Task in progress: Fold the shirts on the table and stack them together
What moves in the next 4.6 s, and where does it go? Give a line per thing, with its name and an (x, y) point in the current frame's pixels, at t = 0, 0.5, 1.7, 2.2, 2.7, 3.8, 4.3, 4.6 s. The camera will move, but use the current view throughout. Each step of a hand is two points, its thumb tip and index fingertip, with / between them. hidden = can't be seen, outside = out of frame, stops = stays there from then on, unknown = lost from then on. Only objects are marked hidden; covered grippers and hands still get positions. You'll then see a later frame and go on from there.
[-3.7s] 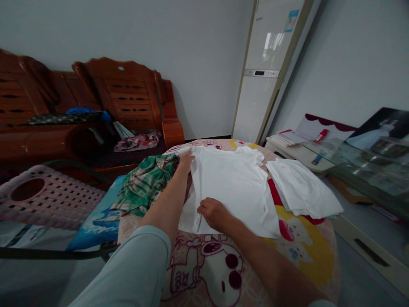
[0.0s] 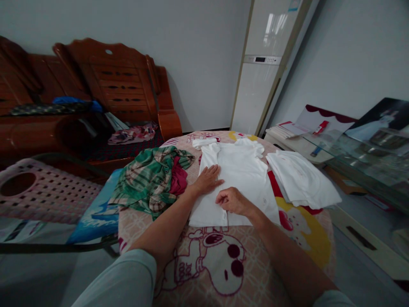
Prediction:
left hand: (222, 181)/(221, 169) (222, 162)/(218, 159) (218, 154)/(219, 149) (227, 171)/(227, 161) (237, 178)/(238, 169) (244, 174)/(245, 167) (250, 160)/(256, 159) (240, 155)/(242, 149)
right hand: (224, 206)/(217, 206) (225, 206)/(215, 206) (227, 207)/(219, 206) (228, 206)/(219, 207) (255, 183)/(254, 183) (247, 195)/(246, 196) stops

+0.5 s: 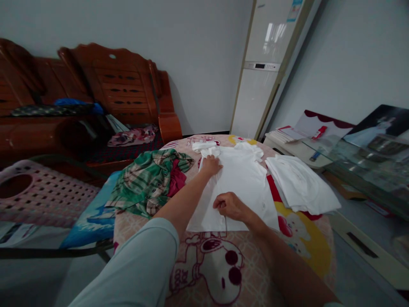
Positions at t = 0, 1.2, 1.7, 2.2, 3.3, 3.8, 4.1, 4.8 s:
left hand: (222, 166)/(217, 162) (217, 158)/(218, 153) (227, 175)/(226, 165) (236, 182)/(237, 172) (243, 177)/(245, 171) (249, 163)/(255, 162) (239, 159)/(241, 153) (239, 190)/(241, 180)
right hand: (223, 210)/(214, 211) (226, 211)/(217, 210) (226, 211)/(217, 211) (254, 187)/(253, 187) (246, 199)/(245, 200) (250, 200)/(244, 201) (248, 199)/(243, 199) (244, 189)/(245, 193)

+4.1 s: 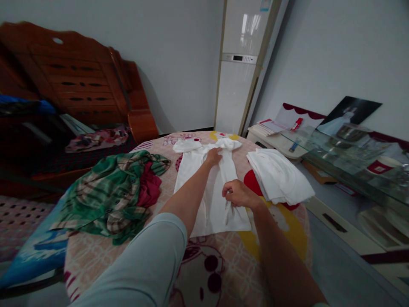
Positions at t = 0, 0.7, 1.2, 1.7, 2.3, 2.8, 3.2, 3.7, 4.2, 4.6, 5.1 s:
left hand: (220, 156)/(222, 150) (221, 190)/(223, 178) (222, 201)/(225, 187) (223, 203)/(227, 190) (223, 202)/(231, 194) (223, 202)/(230, 194) (222, 199)/(229, 192) (224, 206)/(229, 192) (223, 218)/(230, 193) (225, 212)/(230, 191) (225, 215)/(230, 190)
right hand: (228, 199)/(223, 199) (225, 188)/(226, 192) unknown

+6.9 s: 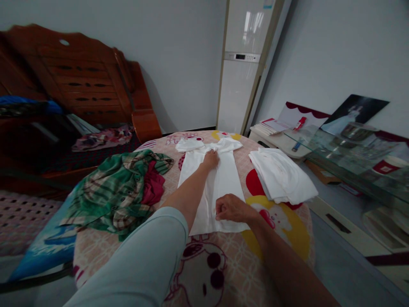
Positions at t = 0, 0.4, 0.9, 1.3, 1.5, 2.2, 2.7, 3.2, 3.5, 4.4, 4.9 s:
white short-sleeved T-shirt: (213, 181) (208, 182) (209, 180) (209, 180) (208, 173) (208, 161) (209, 161) (211, 199) (214, 210) (218, 211) (218, 211)
left hand: (218, 159)/(219, 155) (205, 181)/(207, 178) (200, 233)/(205, 226) (192, 228)/(205, 220) (188, 198)/(202, 195) (194, 185)/(197, 169) (189, 183)/(199, 176) (189, 239)/(196, 239) (185, 164)/(186, 164) (181, 163)/(181, 162) (177, 164)/(179, 162)
right hand: (218, 220)/(219, 218) (222, 216)/(220, 214) (231, 229)/(219, 222) (235, 220)/(225, 215) (238, 195)/(232, 196) (230, 179)/(225, 171) (229, 181)/(226, 182) (245, 225)/(244, 230) (231, 183)/(231, 188) (231, 158)/(230, 156) (231, 160)/(230, 159)

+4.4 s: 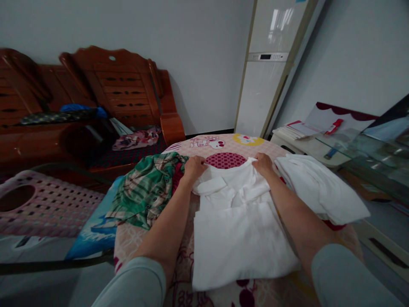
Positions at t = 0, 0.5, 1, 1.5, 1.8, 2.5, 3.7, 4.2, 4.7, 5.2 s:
left hand: (205, 166)/(205, 165) (201, 166)/(202, 165) (202, 163)/(204, 161) (201, 156)/(201, 153) (216, 176)/(215, 178) (212, 184)/(214, 183) (212, 165)/(218, 161) (199, 166)/(204, 165) (205, 163)/(206, 161) (221, 171)/(224, 170)
right hand: (255, 163)/(254, 161) (255, 165)/(254, 164) (257, 163)/(257, 161) (260, 161)/(263, 156) (241, 178)/(237, 179) (234, 189)/(231, 189) (237, 194)/(235, 189) (234, 186)/(236, 190) stops

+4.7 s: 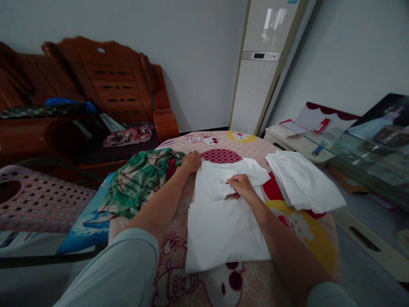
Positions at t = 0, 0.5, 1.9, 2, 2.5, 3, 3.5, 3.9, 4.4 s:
left hand: (199, 159)/(200, 158) (214, 167)/(217, 166) (219, 170)/(222, 168) (218, 170)/(221, 167) (226, 177)/(229, 177) (227, 177)/(230, 176) (229, 181)/(229, 181) (231, 186)/(229, 185) (237, 198)/(238, 195)
right hand: (228, 181)/(226, 185) (226, 181)/(227, 185) (231, 191)/(228, 184) (231, 191)/(229, 185) (248, 176)/(246, 171) (244, 176)/(243, 171) (257, 181)/(253, 180) (266, 180)/(262, 179) (267, 178)/(262, 177)

